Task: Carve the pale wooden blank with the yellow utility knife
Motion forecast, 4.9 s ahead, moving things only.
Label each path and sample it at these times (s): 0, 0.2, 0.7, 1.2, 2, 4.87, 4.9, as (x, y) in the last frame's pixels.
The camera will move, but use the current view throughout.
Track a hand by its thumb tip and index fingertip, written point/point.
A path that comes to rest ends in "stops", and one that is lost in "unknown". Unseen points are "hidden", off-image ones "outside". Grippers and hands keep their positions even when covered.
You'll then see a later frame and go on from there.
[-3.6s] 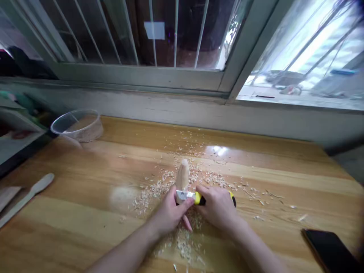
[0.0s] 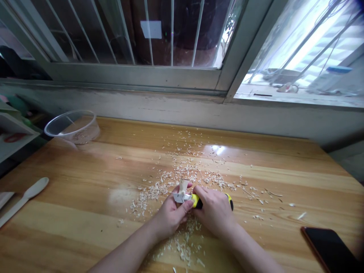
pale wooden blank: (183, 191) (182, 191) (183, 190) (182, 202) (182, 190) stops
left hand: (194, 199)/(194, 187) (193, 200)/(192, 185) (193, 199)/(193, 185) (194, 204)/(191, 183) (193, 197)/(192, 187) (190, 202)/(185, 180) (190, 202)/(185, 180)

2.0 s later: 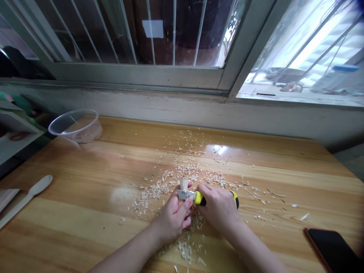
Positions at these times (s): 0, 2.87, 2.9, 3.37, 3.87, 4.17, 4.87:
pale wooden blank: (184, 190) (184, 190) (185, 191) (184, 191) (184, 191) (184, 190) (181, 199)
left hand: (194, 196)/(194, 187) (191, 201)/(186, 180) (191, 201)/(186, 180) (193, 202)/(189, 181) (194, 201)/(192, 183) (194, 199)/(193, 182) (195, 198)/(193, 193)

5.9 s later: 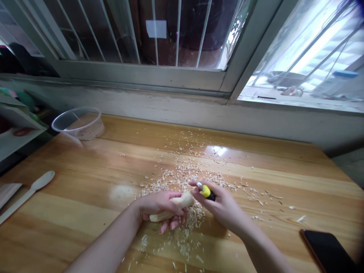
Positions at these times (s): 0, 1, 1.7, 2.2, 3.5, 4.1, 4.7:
pale wooden blank: (172, 207) (177, 175) (180, 172) (177, 172) (181, 179) (180, 176) (178, 174)
yellow and black utility knife: (210, 194) (212, 193) (212, 189) (202, 192) (199, 201) stops
left hand: (185, 215)/(190, 205) (179, 181)/(181, 182) (179, 179)/(182, 180) (185, 188)/(180, 178) (189, 196)/(182, 182) (188, 196)/(181, 181) (188, 193)/(179, 180)
right hand: (196, 192)/(193, 192) (203, 190)/(205, 193) (204, 188)/(204, 183) (193, 193)/(197, 188) (201, 202)/(196, 199) stops

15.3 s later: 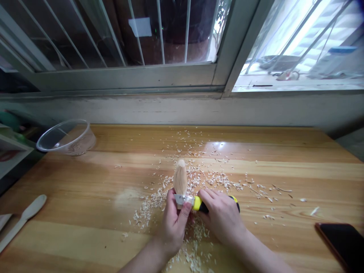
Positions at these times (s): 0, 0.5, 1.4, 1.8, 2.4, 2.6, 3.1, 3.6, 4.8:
pale wooden blank: (180, 182) (183, 183) (183, 182) (177, 180) (186, 193) (183, 187) (180, 198) (183, 198) (185, 193)
yellow and black utility knife: (203, 204) (204, 204) (204, 204) (210, 199) (214, 202) (206, 211) (212, 200) (206, 201) (205, 203)
left hand: (188, 200)/(185, 195) (187, 201)/(180, 192) (189, 201)/(183, 194) (182, 200)/(180, 186) (174, 186)/(180, 185) (180, 189)/(181, 184) (184, 194)/(185, 186) (194, 203)/(191, 196) (192, 202)/(190, 200)
right hand: (202, 205)/(201, 204) (203, 202)/(201, 201) (202, 206)/(201, 203) (209, 200)/(208, 200) (214, 199)/(200, 188) (202, 202)/(199, 203) (208, 201)/(203, 197) (205, 203)/(204, 200) (205, 203)/(204, 202)

